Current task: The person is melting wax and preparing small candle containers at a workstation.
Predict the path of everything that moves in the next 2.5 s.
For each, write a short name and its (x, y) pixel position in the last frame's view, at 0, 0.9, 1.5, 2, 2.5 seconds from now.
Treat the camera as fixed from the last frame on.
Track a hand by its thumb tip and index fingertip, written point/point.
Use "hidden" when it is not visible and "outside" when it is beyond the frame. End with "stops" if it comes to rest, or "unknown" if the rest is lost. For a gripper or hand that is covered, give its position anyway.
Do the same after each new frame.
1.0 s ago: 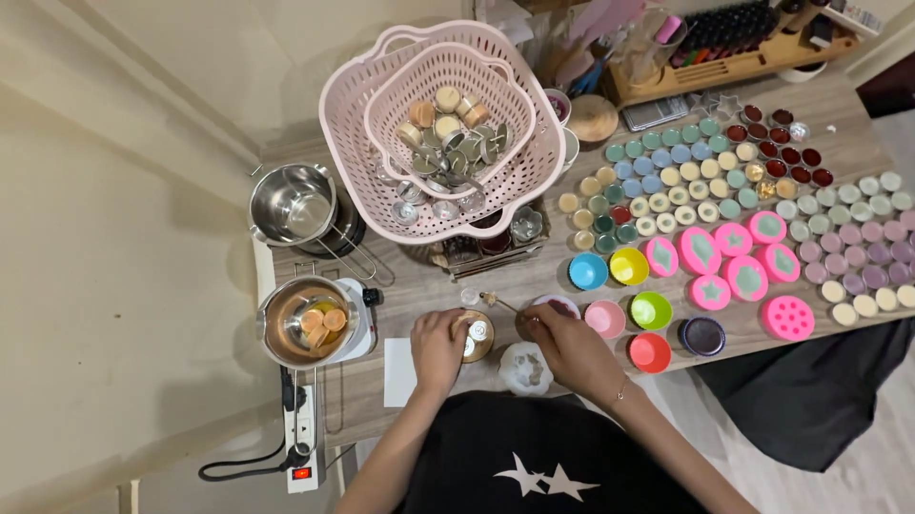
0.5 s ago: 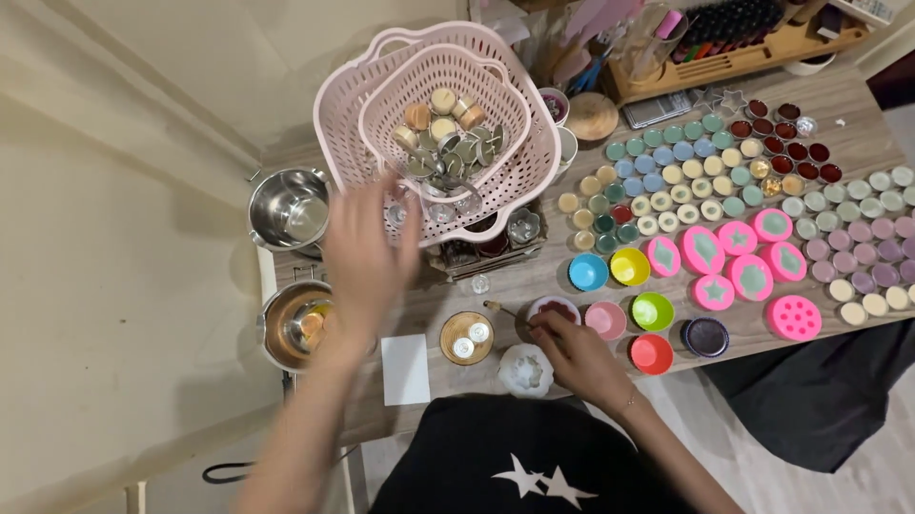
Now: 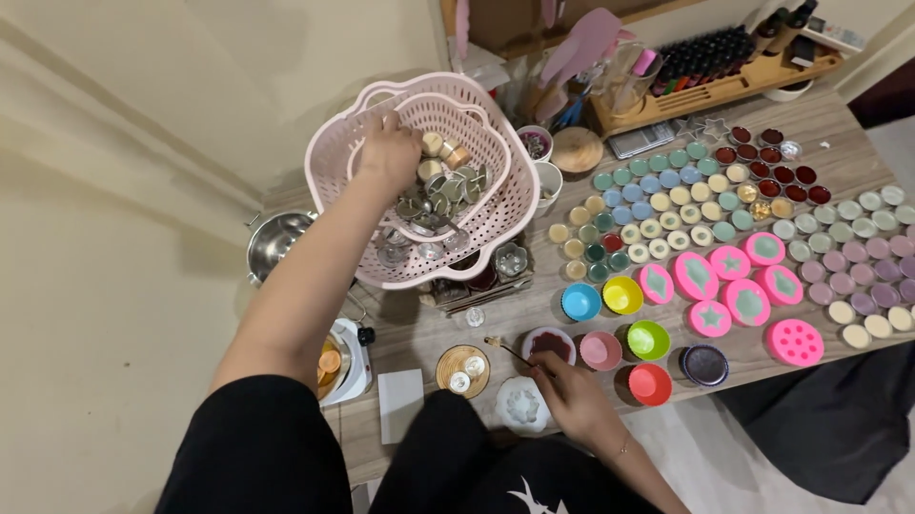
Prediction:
small thin metal spoon: (509, 350) (495, 354) (285, 416) (281, 412) (290, 396)
peach wax tealight: (390, 171) (371, 177) (290, 390) (280, 391) (286, 383)
left hand: (406, 159)/(410, 136) (366, 196)/(360, 164) (261, 383)/(291, 382) (249, 386)/(277, 380) (271, 384)/(291, 387)
right hand: (535, 375)/(532, 363) (519, 374)/(518, 363) (300, 417)/(305, 414) (296, 410)/(301, 416) (303, 402)/(310, 408)

